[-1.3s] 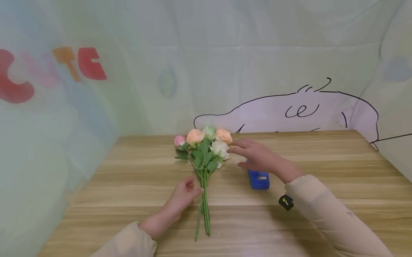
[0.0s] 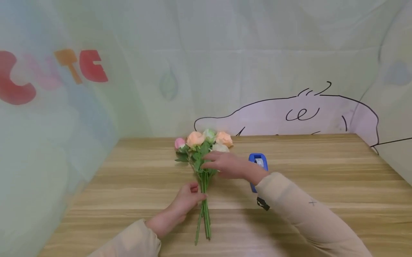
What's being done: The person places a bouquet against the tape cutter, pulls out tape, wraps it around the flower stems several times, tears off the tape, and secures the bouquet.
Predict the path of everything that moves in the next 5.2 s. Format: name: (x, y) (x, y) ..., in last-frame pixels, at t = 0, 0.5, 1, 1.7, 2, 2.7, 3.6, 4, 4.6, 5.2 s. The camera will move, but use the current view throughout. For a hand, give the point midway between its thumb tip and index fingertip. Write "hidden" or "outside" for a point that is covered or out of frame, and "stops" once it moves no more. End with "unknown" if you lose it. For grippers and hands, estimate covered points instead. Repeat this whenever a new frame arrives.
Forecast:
bouquet of artificial roses: (204, 163) (204, 163) (204, 163) (204, 163) (203, 163) (203, 163) (203, 161) (203, 162) (205, 159) (209, 156)
right hand: (202, 170) (193, 173) (191, 178) (193, 181) (192, 183) (193, 182) (192, 179) (194, 179) (193, 179) (196, 176)

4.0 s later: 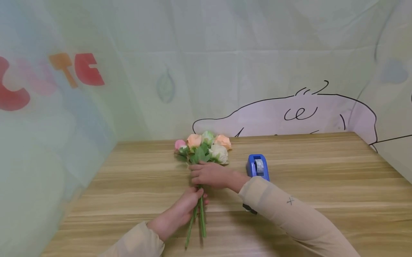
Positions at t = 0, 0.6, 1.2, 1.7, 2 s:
bouquet of artificial roses: (202, 163) (204, 161) (207, 158) (210, 154) (211, 152)
right hand: (193, 182) (192, 181) (195, 179) (198, 175) (199, 172)

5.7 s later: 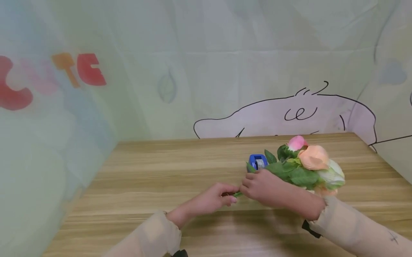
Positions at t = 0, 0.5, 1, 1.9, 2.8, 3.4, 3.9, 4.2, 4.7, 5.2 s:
bouquet of artificial roses: (282, 176) (292, 186) (297, 192) (302, 197) (299, 196) stops
left hand: (232, 196) (240, 201) (244, 206) (250, 205) (249, 205) (246, 201) (240, 176) (242, 164) (245, 156) (248, 158)
right hand: (239, 189) (247, 194) (253, 200) (259, 201) (259, 205) (258, 207) (254, 206) (255, 204) stops

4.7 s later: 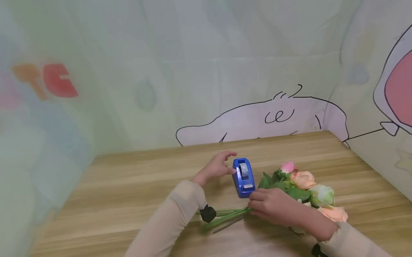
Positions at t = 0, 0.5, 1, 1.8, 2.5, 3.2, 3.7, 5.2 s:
right hand: (242, 208) (240, 207) (239, 207) (240, 173) (241, 178) stops

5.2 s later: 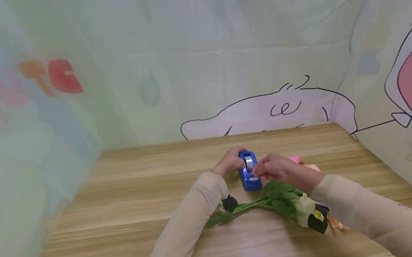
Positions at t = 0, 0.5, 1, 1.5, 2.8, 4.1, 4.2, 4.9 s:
strip of clear tape: (252, 170) (254, 177) (255, 180) (259, 194) (264, 213) (267, 219) (267, 219) (263, 217)
left hand: (237, 157) (237, 158) (237, 159) (237, 158) (237, 157) (238, 204) (238, 205) (233, 203)
right hand: (244, 172) (247, 179) (248, 185) (249, 198) (256, 214) (258, 220) (258, 220) (254, 218)

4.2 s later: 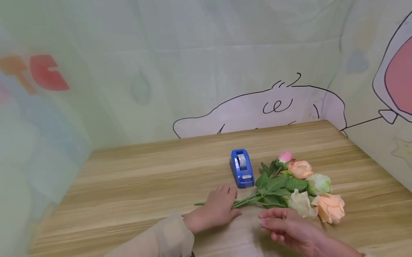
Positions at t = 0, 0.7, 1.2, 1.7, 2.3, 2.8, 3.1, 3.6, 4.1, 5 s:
bouquet of artificial roses: (276, 191) (276, 190) (279, 195) (282, 198) (285, 200) (287, 200) (287, 198) (288, 199) (288, 199) (291, 203)
strip of clear tape: (259, 216) (256, 214) (254, 216) (253, 216) (254, 218) (255, 218) (255, 215) (254, 212) stops
left hand: (231, 203) (226, 201) (236, 210) (236, 214) (237, 218) (238, 217) stops
right hand: (250, 217) (247, 215) (246, 218) (245, 222) (246, 221) (248, 224) (248, 223) (253, 227) (247, 205) (250, 210)

